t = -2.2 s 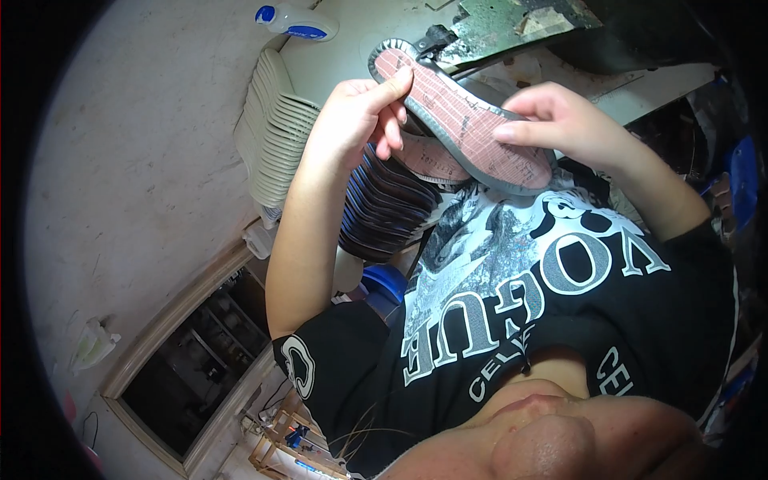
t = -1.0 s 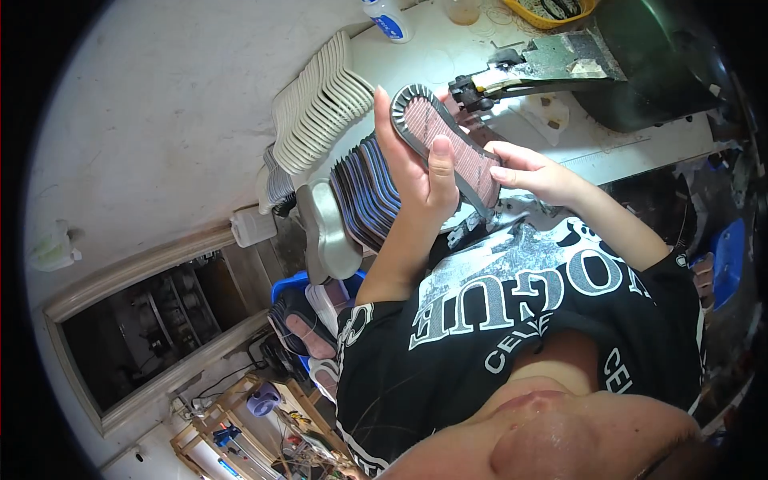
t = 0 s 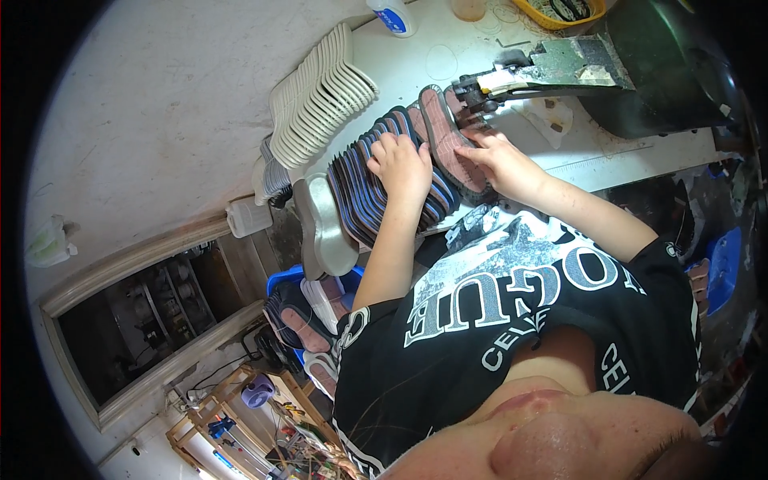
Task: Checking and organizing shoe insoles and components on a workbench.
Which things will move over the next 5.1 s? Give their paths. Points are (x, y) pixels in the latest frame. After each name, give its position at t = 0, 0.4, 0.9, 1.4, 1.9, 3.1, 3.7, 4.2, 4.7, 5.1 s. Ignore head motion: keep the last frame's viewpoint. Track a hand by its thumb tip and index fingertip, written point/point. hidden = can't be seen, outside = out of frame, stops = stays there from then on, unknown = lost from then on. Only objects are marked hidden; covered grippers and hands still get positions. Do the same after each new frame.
pink insole with dark edging: (450, 142) (445, 141) hidden hidden hidden (467, 150) stops
pink insole with dark edging: (420, 134) (392, 123) (434, 137) (486, 123) (463, 115) (466, 98) (462, 94) (443, 105) (459, 120) (478, 113)
left hand: (423, 148)/(408, 148) (404, 148)/(397, 152) (412, 118)/(412, 98) (481, 133)/(478, 102) (478, 110)/(462, 90) (461, 46)/(434, 61) (470, 94)/(457, 79) (462, 84)/(440, 86) (456, 64)/(445, 92) (463, 87)/(445, 105)
right hand: (487, 168)/(458, 150) (466, 198)/(447, 161) (488, 204)/(452, 165) (509, 152)/(494, 160) (491, 145)/(499, 152) (500, 135)/(481, 146) (496, 115)/(475, 127) (494, 95)/(479, 115) (476, 94)/(467, 100) (482, 89)/(488, 105)

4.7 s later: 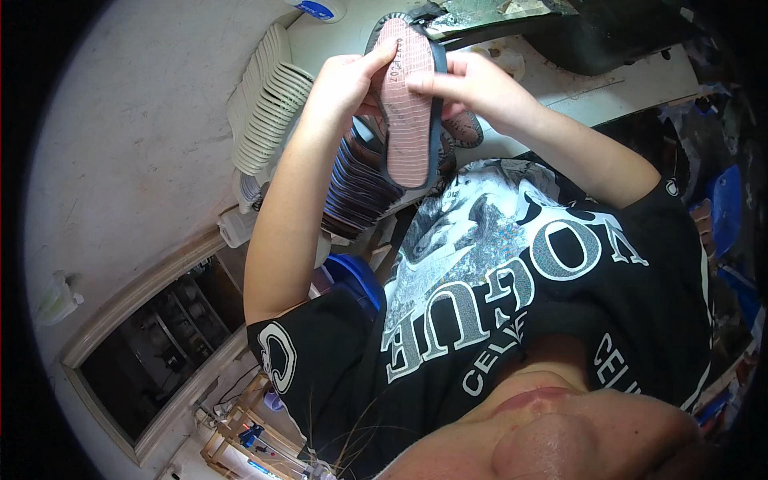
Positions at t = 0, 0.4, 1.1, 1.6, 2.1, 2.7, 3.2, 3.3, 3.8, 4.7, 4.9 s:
pink insole with dark edging: (409, 102) (436, 89) (406, 57) (424, 15) (400, 38) (409, 120) (428, 122) (447, 114) (439, 44) (354, 152) (356, 136)
left hand: (394, 44)/(391, 75) (403, 66)/(391, 89) (363, 36)/(336, 40) (411, 75)/(395, 48) (404, 86)/(383, 85) (407, 71)/(401, 94) (413, 69)/(412, 101) (417, 65)/(415, 102) (414, 45)/(397, 84) (307, 161)/(320, 155) (313, 161)/(328, 154)
right hand: (417, 72)/(414, 79) (425, 64)/(438, 80) (423, 90)/(424, 113) (438, 106)/(425, 117) (446, 85)/(430, 106) (432, 54)/(422, 70) (442, 57)/(429, 72) (447, 60)/(434, 74) (502, 115)/(489, 123) (424, 160)/(446, 147) (409, 171)/(401, 149)

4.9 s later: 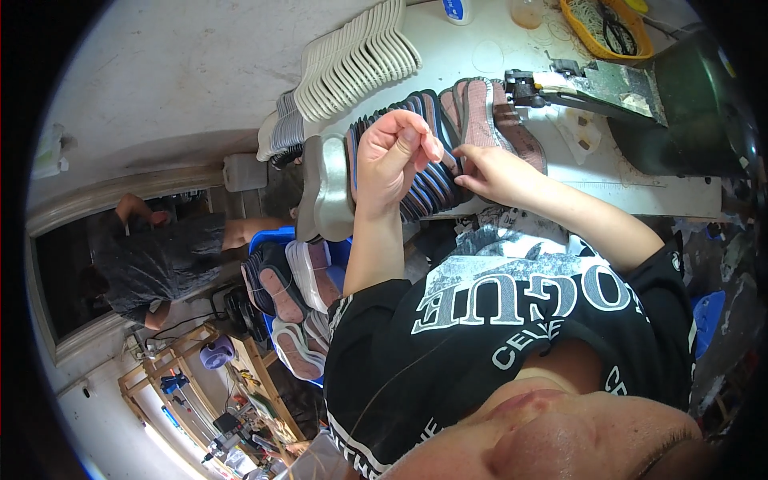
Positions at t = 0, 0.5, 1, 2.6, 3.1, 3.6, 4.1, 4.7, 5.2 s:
pink insole with dark edging: (443, 139) (443, 133) (438, 127) (593, 56) (564, 43) (528, 30) (554, 45) (511, 86) (549, 98)
left hand: (409, 128)/(424, 130) (430, 161)/(439, 157) (362, 123)/(365, 120) (519, 55)/(495, 64) (525, 45)/(495, 43) (523, 90)/(512, 73) (504, 75)/(482, 66) (485, 71)/(459, 78) (495, 57)/(477, 85)
right hand: (461, 181)/(461, 159) (473, 175)/(480, 174) (460, 164)/(468, 155) (547, 159)/(530, 160) (534, 137)/(514, 143) (538, 109)/(510, 119) (537, 94)/(514, 118) (518, 76)/(500, 95) (505, 94)/(498, 98)

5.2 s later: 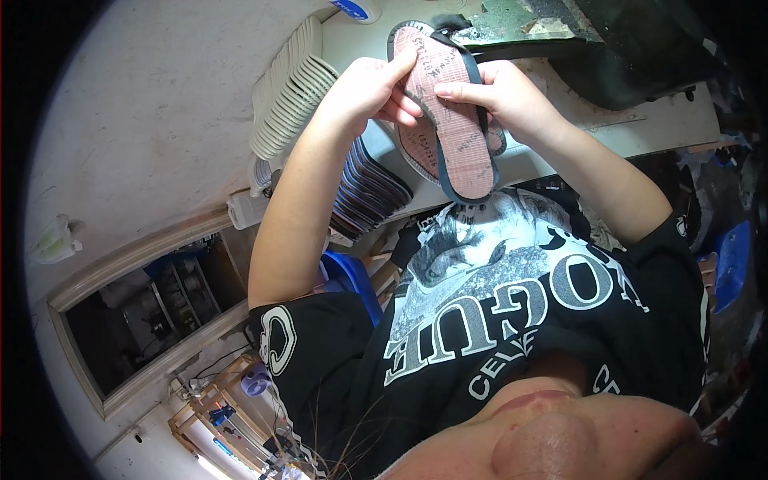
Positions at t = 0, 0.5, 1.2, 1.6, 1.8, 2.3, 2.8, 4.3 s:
pink insole with dark edging: (446, 110) (450, 95) (451, 69) (455, 67) (456, 79) (436, 84) (413, 121) (433, 141)
left hand: (422, 58)/(415, 91) (423, 55)/(404, 83) (436, 31)/outside (457, 84)/(449, 27) (456, 85)/(438, 32) (456, 87)/(438, 65) (448, 84)/(434, 94) (370, 104)/(412, 117)
right hand: (441, 95)/(440, 98) (481, 157)/(477, 165) (486, 113)/(469, 132) (521, 114)/(473, 126) (505, 130)/(466, 140) (511, 108)/(473, 130) (489, 61)/(463, 81) (489, 229)/(508, 215)

